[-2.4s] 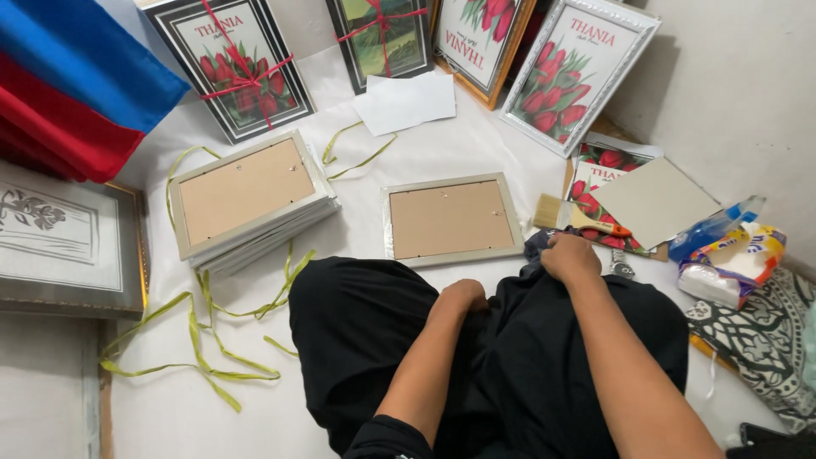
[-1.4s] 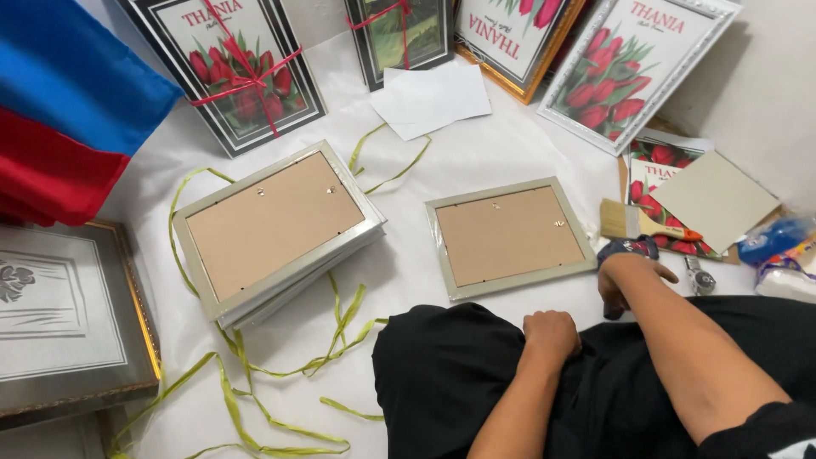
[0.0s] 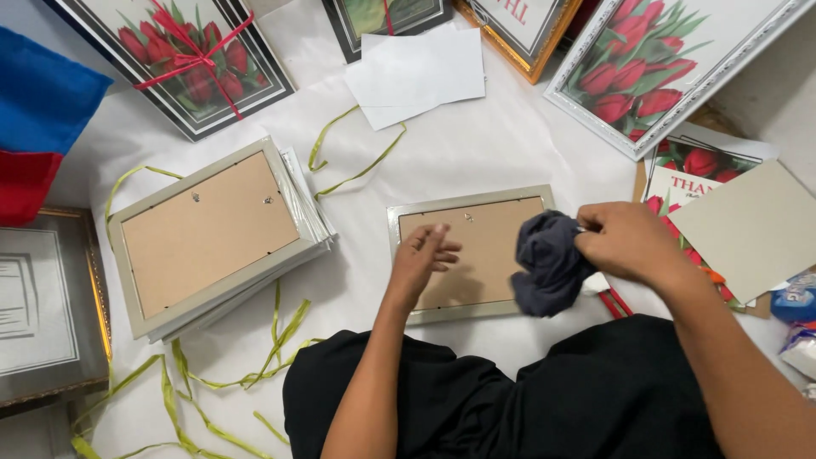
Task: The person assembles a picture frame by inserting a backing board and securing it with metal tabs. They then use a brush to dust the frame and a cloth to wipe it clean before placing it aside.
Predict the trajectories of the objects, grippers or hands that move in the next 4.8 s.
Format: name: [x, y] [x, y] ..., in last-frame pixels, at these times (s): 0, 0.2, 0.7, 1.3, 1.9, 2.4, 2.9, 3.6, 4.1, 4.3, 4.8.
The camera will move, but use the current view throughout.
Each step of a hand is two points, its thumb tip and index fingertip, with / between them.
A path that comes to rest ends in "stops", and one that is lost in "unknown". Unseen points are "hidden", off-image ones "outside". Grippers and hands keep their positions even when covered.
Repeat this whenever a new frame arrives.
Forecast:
silver picture frame with brown backing: [474, 255] [474, 255] [474, 255] [474, 255] [486, 256] [486, 252] [485, 257] [495, 269] [490, 268] [489, 269] [496, 269]
dark gray cloth: [552, 261] [466, 270] [486, 254] [477, 251] [580, 210] [551, 287] [486, 320] [419, 300] [427, 229] [477, 201] [574, 195]
left hand: [441, 225]/[448, 228] [476, 244]/[468, 249] [494, 241]/[464, 230] [475, 242]/[475, 246] [429, 260]/[400, 230] [413, 271]/[389, 257] [405, 270]/[396, 270] [396, 263]/[392, 258] [401, 269]/[396, 260] [405, 272]/[397, 261] [409, 271]/[398, 258]
right hand: [587, 244]/[585, 246] [501, 263]/[489, 254] [486, 255]/[509, 260] [480, 261]/[487, 261] [583, 228]/[584, 214] [561, 296]/[562, 288] [495, 334]/[498, 323] [428, 309]/[430, 301] [439, 248]/[434, 240] [488, 218]/[482, 210] [581, 218]/[580, 203]

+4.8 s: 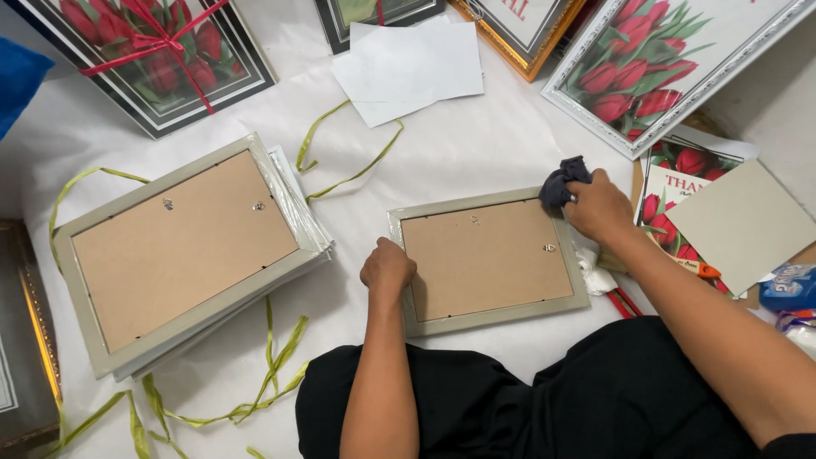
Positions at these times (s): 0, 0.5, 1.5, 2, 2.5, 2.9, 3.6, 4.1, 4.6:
dark gray cloth: [562, 185] [563, 202] [465, 298] [421, 310] [416, 231] [562, 243] [674, 290] stops
left hand: [401, 266]/[387, 253] [406, 263]/[385, 250] [404, 263]/[385, 248] [402, 265]/[386, 249] [401, 266]/[389, 251] [401, 269]/[388, 250] [408, 270]/[387, 267] [409, 269]/[393, 268] [412, 267]/[394, 267]
right hand: [573, 207]/[569, 192] [580, 220]/[577, 209] [486, 321]/[476, 306] [442, 319]/[440, 308] [434, 257]/[423, 239] [583, 259]/[575, 246] [550, 244]/[572, 235] [552, 245]/[574, 243] [562, 244]/[576, 246]

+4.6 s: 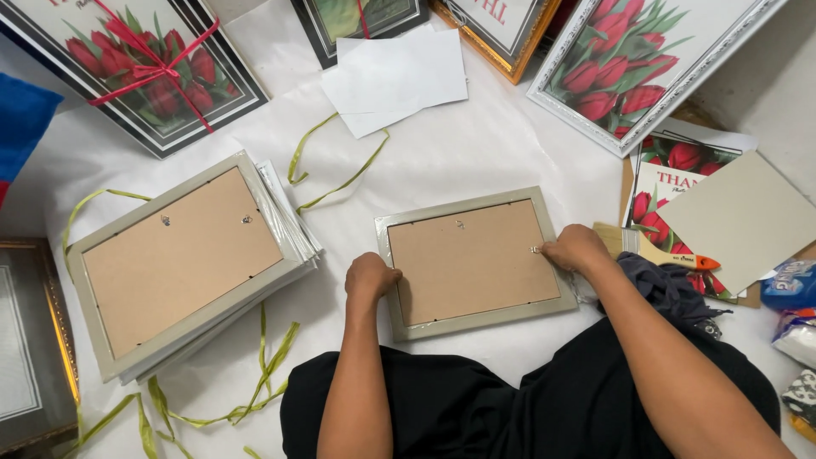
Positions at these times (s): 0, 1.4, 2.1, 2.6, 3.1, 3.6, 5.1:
silver picture frame with brown backing: [473, 261] [472, 260] [471, 259] [473, 261] [470, 263] [479, 230] [632, 86]
left hand: [396, 275]/[380, 276] [388, 273]/[382, 274] [386, 273]/[387, 275] [384, 276]/[383, 278] [399, 278]/[380, 283] [408, 262]/[390, 280] [460, 273]/[412, 237]
right hand: [546, 248]/[563, 249] [546, 252]/[550, 251] [544, 249]/[544, 252] [542, 254]/[562, 247] [534, 266]/[557, 252] [547, 241]/[576, 202] [707, 91]/[738, 41]

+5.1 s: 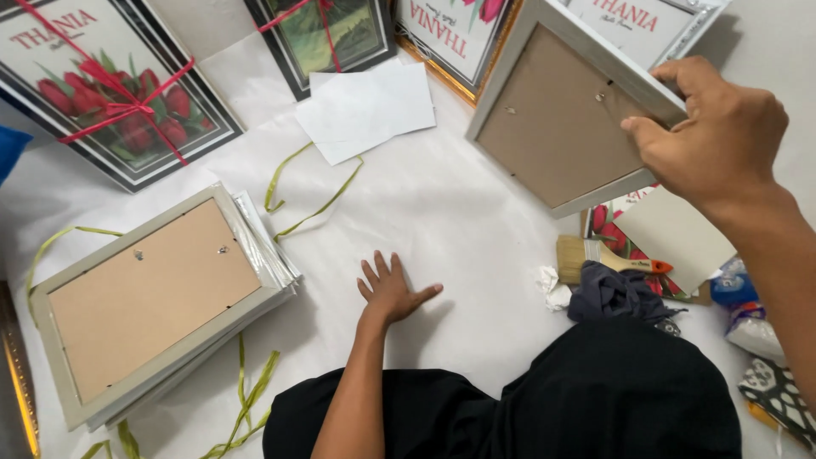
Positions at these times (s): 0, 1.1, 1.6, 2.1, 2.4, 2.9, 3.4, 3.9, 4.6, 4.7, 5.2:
silver picture frame with brown backing: [580, 112] [454, 233] [428, 233] [427, 227] [415, 236] [398, 225] [404, 233] stops
dark gray cloth: [615, 297] [615, 297] [588, 301] [462, 288] [465, 289] [424, 256] [380, 124] [437, 231] [432, 281] [450, 292] [412, 185]
left hand: [441, 290]/[393, 257] [483, 243]/[429, 201] [421, 238]/[395, 197] [424, 217]/[399, 205] [407, 220]/[386, 206] [394, 215]/[379, 201] [397, 209]/[386, 198] [392, 214]/[381, 199] [396, 217]/[386, 201] [394, 216]/[383, 202] [399, 208]/[390, 199]
right hand: [644, 115]/[664, 72] [554, 264]/[550, 217] [614, 307]/[604, 293] [453, 279]/[444, 227] [446, 288]/[436, 275] [422, 253]/[408, 232] [394, 143]/[387, 110] [438, 235]/[437, 228] [436, 312]/[428, 284] [449, 312]/[445, 295] [416, 209]/[399, 178]

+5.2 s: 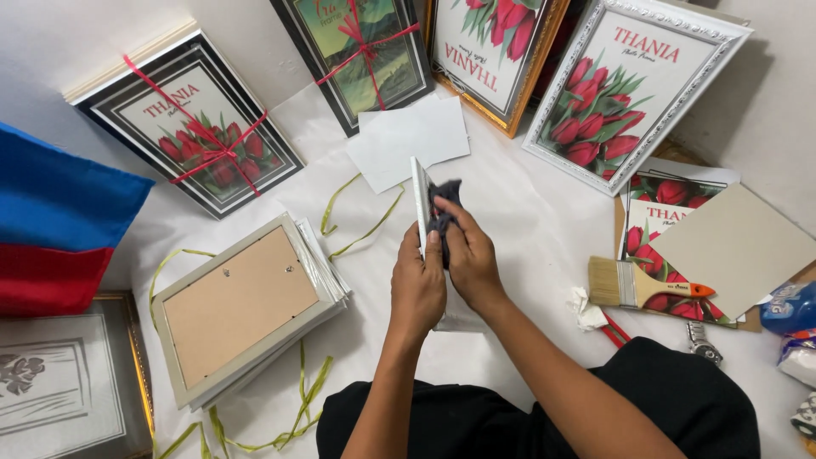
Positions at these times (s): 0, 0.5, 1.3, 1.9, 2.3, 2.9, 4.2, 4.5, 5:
silver picture frame with brown backing: [440, 249] [447, 252] [449, 242] [446, 250] [447, 247] [470, 237] [525, 217] [558, 161] [593, 114]
dark gray cloth: [444, 210] [469, 238] [478, 302] [466, 238] [494, 334] [602, 322] stops
left hand: [433, 230]/[426, 221] [435, 233]/[425, 223] [447, 228]/[435, 218] [433, 235]/[422, 223] [433, 232]/[422, 220] [462, 211]/[448, 222] [551, 368]/[524, 327] [553, 384]/[527, 321] [558, 381]/[528, 320]
right hand: [449, 229]/[433, 203] [473, 252]/[467, 240] [481, 298]/[476, 289] [470, 240]/[463, 222] [491, 338]/[489, 330] [495, 233]/[505, 229] [571, 201]/[583, 191] [607, 136]/[612, 135] [637, 83]/[638, 63]

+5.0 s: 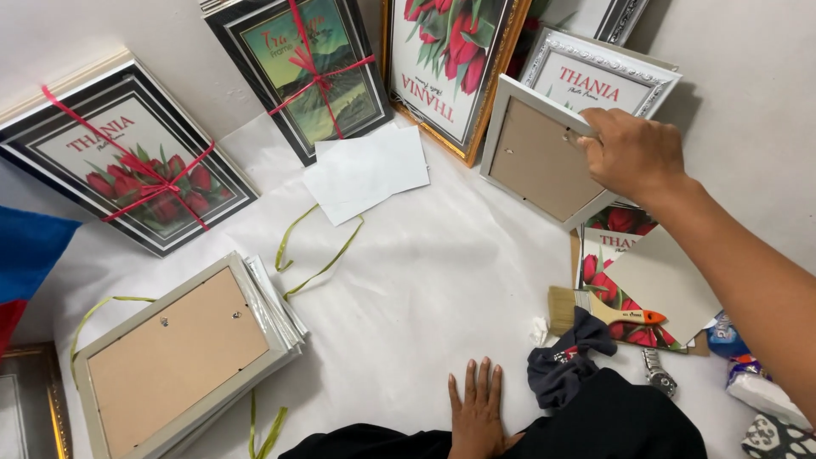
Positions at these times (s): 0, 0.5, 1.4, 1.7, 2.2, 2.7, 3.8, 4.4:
silver picture frame with brown backing: [551, 156] [554, 146] [573, 133] [579, 113] stops
silver picture frame with brown backing: [177, 358] [177, 358] [177, 358] [177, 358] [177, 358] [176, 362] [302, 315] [444, 280]
left hand: [528, 427]/[495, 368] [533, 426]/[496, 367] [484, 416]/[499, 377] [519, 440]/[490, 377] [322, 395]/[305, 379] outside [220, 406]/[207, 420] [374, 338]/[360, 344]
right hand: [592, 136]/[592, 115] [594, 111]/[595, 87] [581, 121]/[589, 81] [465, 297]/[475, 261] [377, 384]/[392, 368] [245, 373]/[266, 345] [385, 314]/[407, 306] [525, 284]/[536, 284]

